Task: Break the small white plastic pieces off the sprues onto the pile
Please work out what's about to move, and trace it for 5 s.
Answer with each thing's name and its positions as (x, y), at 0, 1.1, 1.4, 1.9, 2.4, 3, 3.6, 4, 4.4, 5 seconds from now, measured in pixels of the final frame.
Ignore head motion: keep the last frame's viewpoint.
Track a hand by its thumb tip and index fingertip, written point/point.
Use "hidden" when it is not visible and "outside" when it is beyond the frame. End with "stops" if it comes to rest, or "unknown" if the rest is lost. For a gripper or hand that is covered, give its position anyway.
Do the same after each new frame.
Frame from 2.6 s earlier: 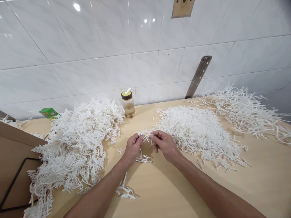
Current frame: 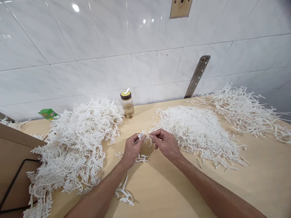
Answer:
left hand: (146, 137)/(146, 139) (147, 138)/(144, 143) (148, 139)/(146, 143) (146, 139)/(140, 147) (147, 140)/(144, 146) (148, 141)/(144, 147) (145, 140)/(143, 146) (146, 140)/(141, 148) stops
right hand: (150, 135)/(151, 137) (150, 137)/(151, 138) (150, 137)/(151, 137) (151, 133)/(152, 137) (151, 139)/(151, 140) (150, 140)/(149, 139) (148, 142)/(150, 142) (150, 140)/(150, 139) (150, 142)/(149, 143) (153, 136)/(153, 139)

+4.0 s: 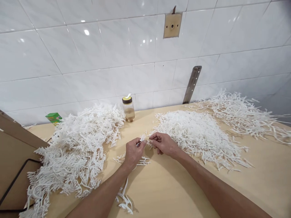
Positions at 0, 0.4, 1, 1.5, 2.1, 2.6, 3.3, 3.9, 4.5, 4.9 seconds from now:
right hand: (150, 141)/(151, 141) (151, 143)/(149, 145) (153, 138)/(153, 141) (151, 137)/(152, 143) (148, 140)/(149, 142) (148, 141)/(149, 141) (150, 141)/(151, 143) (155, 134)/(155, 137) (148, 139)/(149, 143) (146, 141)/(149, 144)

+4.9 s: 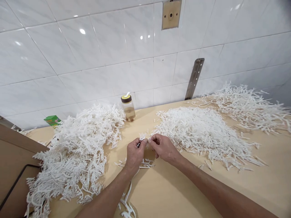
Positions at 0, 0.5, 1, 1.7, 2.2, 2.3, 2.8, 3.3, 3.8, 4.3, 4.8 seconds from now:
right hand: (148, 142)/(151, 144) (164, 132)/(162, 132) (151, 141)/(151, 143) (152, 142)/(151, 145) (153, 143)/(151, 146) (151, 144)/(150, 148) (157, 140)/(154, 140) (151, 141)/(150, 141) (152, 140)/(151, 143) stops

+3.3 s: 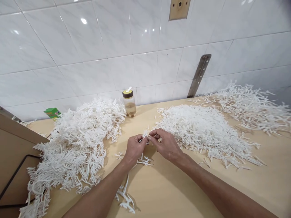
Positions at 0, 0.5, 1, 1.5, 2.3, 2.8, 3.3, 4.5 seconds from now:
white branching plastic sprue: (146, 136) (146, 135) (145, 134) (145, 134) (140, 132) (142, 133) (137, 133) (138, 133)
left hand: (148, 138)/(147, 144) (149, 137)/(147, 144) (148, 134)/(146, 142) (148, 135)/(146, 143) (145, 130)/(144, 138) (147, 132)/(144, 141) (143, 130)/(139, 138) (145, 131)/(142, 138)
right hand: (151, 137)/(150, 137) (152, 136)/(151, 138) (150, 136)/(153, 139) (150, 137)/(151, 140) (158, 134)/(155, 131) (149, 139)/(147, 140) (146, 144)/(145, 149) (145, 146)/(143, 151)

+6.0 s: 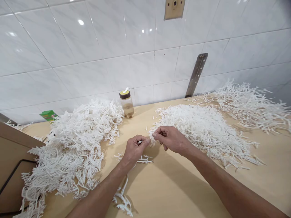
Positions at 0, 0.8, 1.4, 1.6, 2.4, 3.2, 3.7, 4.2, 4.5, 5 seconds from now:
right hand: (155, 135)/(157, 140) (153, 137)/(152, 136) (153, 140)/(152, 143) (154, 140)/(152, 143) (152, 139)/(151, 141) (154, 135)/(154, 139) (152, 142)/(151, 144) (155, 134)/(155, 135) (151, 136)/(149, 139) (151, 141)/(148, 143)

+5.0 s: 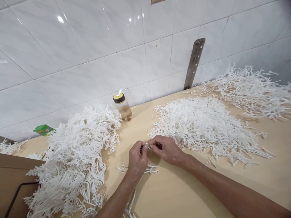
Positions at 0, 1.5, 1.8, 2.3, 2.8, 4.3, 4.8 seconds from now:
right hand: (153, 146)/(151, 148) (151, 144)/(149, 147) (151, 144)/(148, 146) (151, 144)/(148, 146) (151, 143)/(149, 146) (151, 145)/(148, 147) (154, 141)/(155, 143)

